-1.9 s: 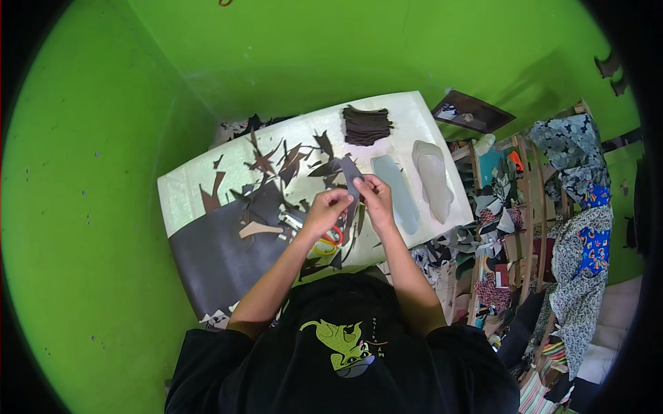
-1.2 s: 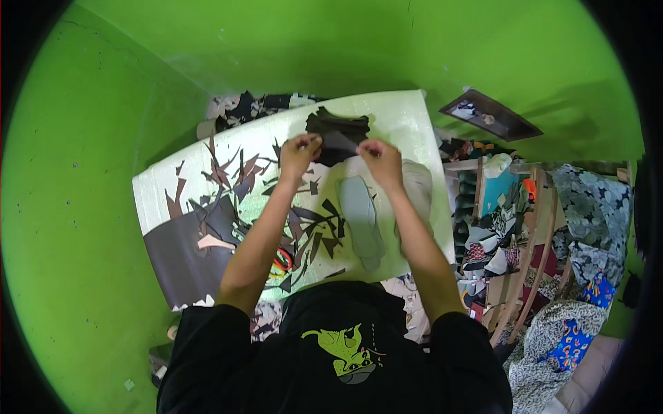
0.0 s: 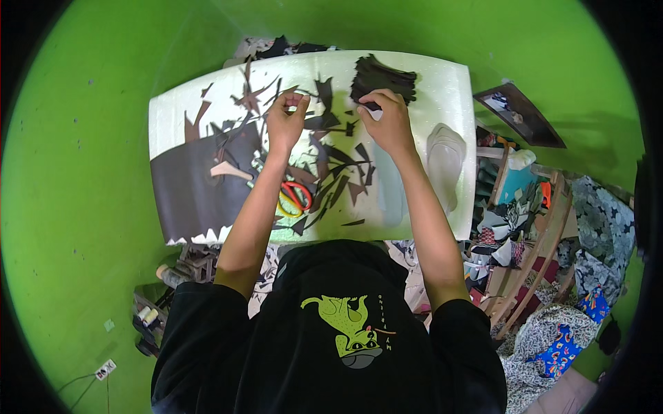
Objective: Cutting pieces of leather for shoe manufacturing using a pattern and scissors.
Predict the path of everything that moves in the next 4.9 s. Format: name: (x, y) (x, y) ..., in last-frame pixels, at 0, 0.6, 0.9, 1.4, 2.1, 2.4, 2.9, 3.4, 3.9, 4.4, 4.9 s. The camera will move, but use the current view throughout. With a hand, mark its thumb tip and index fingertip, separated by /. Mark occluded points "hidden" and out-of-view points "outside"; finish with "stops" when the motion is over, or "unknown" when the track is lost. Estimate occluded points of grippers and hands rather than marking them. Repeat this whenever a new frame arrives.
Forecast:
beige curved pattern template: (227, 170) (229, 170) (236, 167) (264, 165) (280, 161) (271, 167) (248, 188) (249, 187) (247, 188) (244, 188) (238, 193)
left hand: (306, 98)/(301, 102) (231, 179)/(229, 175) (242, 190)/(240, 181) (253, 196)/(251, 182) (282, 222)/(284, 196) (278, 218)/(269, 196) (248, 197)/(248, 191) (248, 209)/(253, 189) (248, 210)/(253, 190) (247, 203)/(248, 189) (249, 197)/(267, 206)
right hand: (362, 110)/(364, 102) (255, 176)/(255, 170) (260, 185)/(256, 178) (285, 184)/(286, 182) (301, 177)/(303, 174) (282, 186)/(287, 184) (268, 211)/(265, 202) (275, 205)/(274, 199) (281, 202)/(283, 194) (266, 201)/(272, 201) (259, 206)/(262, 206)

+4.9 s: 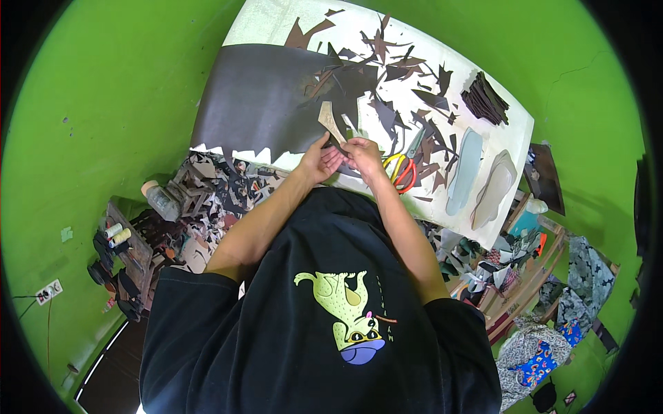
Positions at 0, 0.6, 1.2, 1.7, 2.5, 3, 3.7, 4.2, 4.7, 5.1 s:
beige curved pattern template: (328, 120) (329, 126) (330, 138) stops
left hand: (329, 132)/(339, 149) (316, 128)/(321, 134) (331, 134)/(328, 141) stops
right hand: (341, 144)/(344, 146) (343, 153)/(345, 153) (350, 162)/(353, 161) (394, 173)/(401, 168) (347, 162)/(347, 163) (344, 161)/(345, 164) (344, 162)/(344, 165) (353, 165)/(354, 166) (396, 174)/(416, 164) (390, 182)/(400, 174)

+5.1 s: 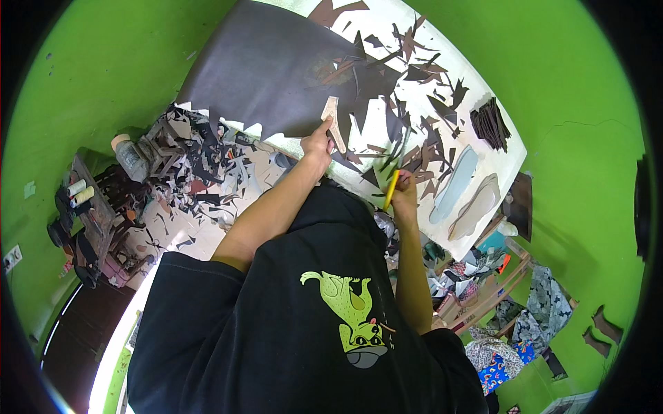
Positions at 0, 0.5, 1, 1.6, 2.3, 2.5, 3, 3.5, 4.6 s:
beige curved pattern template: (331, 118) (331, 118) (330, 118) (330, 121) (328, 118) (329, 118) (326, 117) (327, 117) (326, 130)
scissors with red and yellow handles: (396, 173) (355, 173) (354, 172) (349, 168) (339, 156) (338, 149) (337, 146) (338, 140) (365, 110)
large dark brown leather sheet: (279, 72) (277, 74) (277, 74) (278, 74) (278, 75) (280, 76) (276, 77) (279, 76) (272, 89)
left hand: (331, 117)/(326, 126) (331, 116)/(326, 125) (331, 117)/(327, 124) (329, 119)/(323, 125) (327, 120)/(323, 127) (326, 123)/(324, 130) (326, 122)/(323, 133) (326, 122)/(321, 131) (324, 132)/(321, 132)
right hand: (385, 181)/(394, 174) (350, 168)/(351, 175) (348, 169)/(353, 179) (341, 163)/(346, 174) (337, 145)/(337, 163) (342, 132)/(330, 151) (343, 129)/(329, 149) (337, 128)/(333, 146) (361, 111)/(373, 116)

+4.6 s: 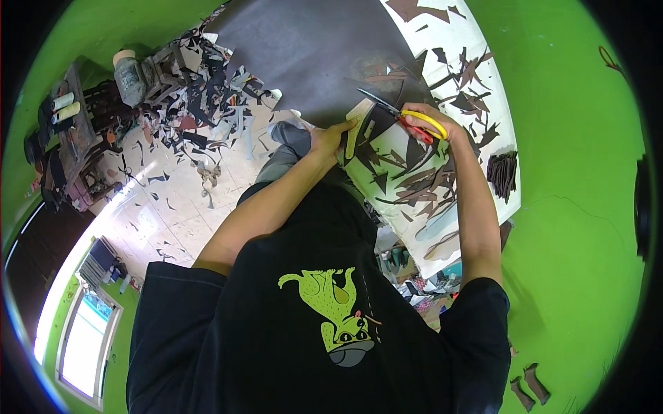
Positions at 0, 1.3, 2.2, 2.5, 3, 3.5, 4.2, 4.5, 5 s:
beige curved pattern template: (356, 119) (356, 132) (431, 147) (430, 142) (450, 142) stops
scissors with red and yellow handles: (406, 117) (410, 130) (406, 132) (399, 129) (410, 166) (387, 177) (394, 156) (397, 155) (396, 149)
large dark brown leather sheet: (316, 54) (312, 56) (349, 46) (349, 45) (350, 45) (354, 48) (347, 45) stops
left hand: (354, 119)/(349, 118) (356, 118)/(353, 117) (374, 108)/(366, 110) (368, 110)/(359, 111) (367, 113)/(357, 114) (370, 119)/(361, 118) stops
right hand: (401, 116)/(407, 124) (418, 140)/(401, 128) (394, 134)/(406, 126) (389, 131)/(401, 126) (400, 163)/(409, 157) (383, 175)/(383, 177) (390, 151)/(387, 163) (388, 152)/(391, 161) (386, 150)/(392, 157)

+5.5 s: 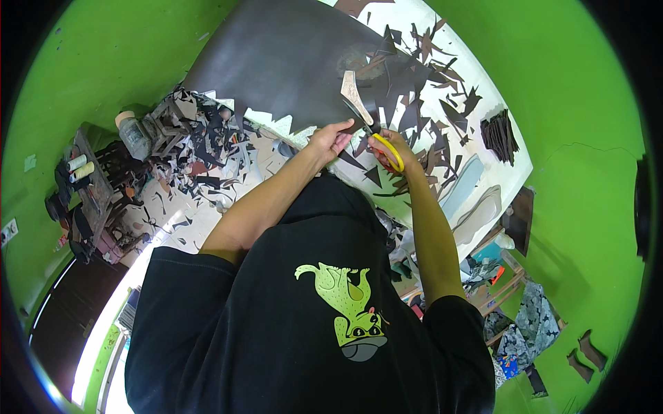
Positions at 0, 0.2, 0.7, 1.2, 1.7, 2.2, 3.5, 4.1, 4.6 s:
beige curved pattern template: (352, 93) (352, 93) (360, 92) (342, 70) stops
scissors with red and yellow handles: (374, 137) (368, 139) (357, 147) (350, 144) (345, 138) (343, 134) (369, 129) (343, 142) (342, 119)
left hand: (353, 121)/(347, 122) (353, 121)/(347, 122) (344, 113)/(339, 107) (334, 102)/(339, 75) (325, 124)/(342, 99) (327, 122)/(342, 99) (325, 120)/(339, 99) (324, 110)/(335, 95) (325, 113)/(337, 98)
right hand: (367, 137)/(375, 145) (358, 134)/(363, 147) (349, 136)/(352, 147) (345, 133)/(344, 146) (340, 123)/(340, 140) (336, 122)/(338, 137) (352, 131)/(373, 127) (342, 127)/(330, 145) (342, 100)/(328, 122)

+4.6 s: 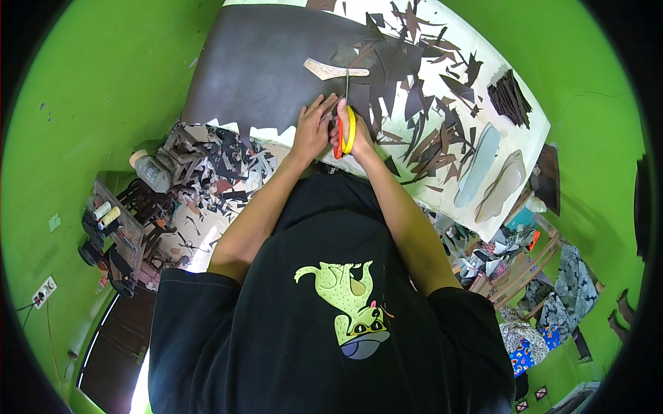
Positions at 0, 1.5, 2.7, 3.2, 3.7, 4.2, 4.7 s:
scissors with red and yellow handles: (345, 117) (365, 102) (400, 96) (400, 97) (379, 95) (386, 97) (407, 107)
dark brown pointed leather piece: hidden hidden (363, 114) (357, 126) (353, 125) (353, 127) (365, 132)
left hand: (327, 114)/(335, 97) (324, 111)/(328, 98) (348, 104)/(346, 110) (348, 112)/(351, 115) (348, 111)/(354, 114) (346, 113)/(350, 116) (361, 117)/(359, 120)
right hand: (340, 99)/(333, 121) (344, 103)/(371, 100) (392, 104)/(390, 97) (399, 99)/(408, 106) (373, 104)/(385, 103) (388, 105)/(384, 109) (397, 119)/(399, 108)

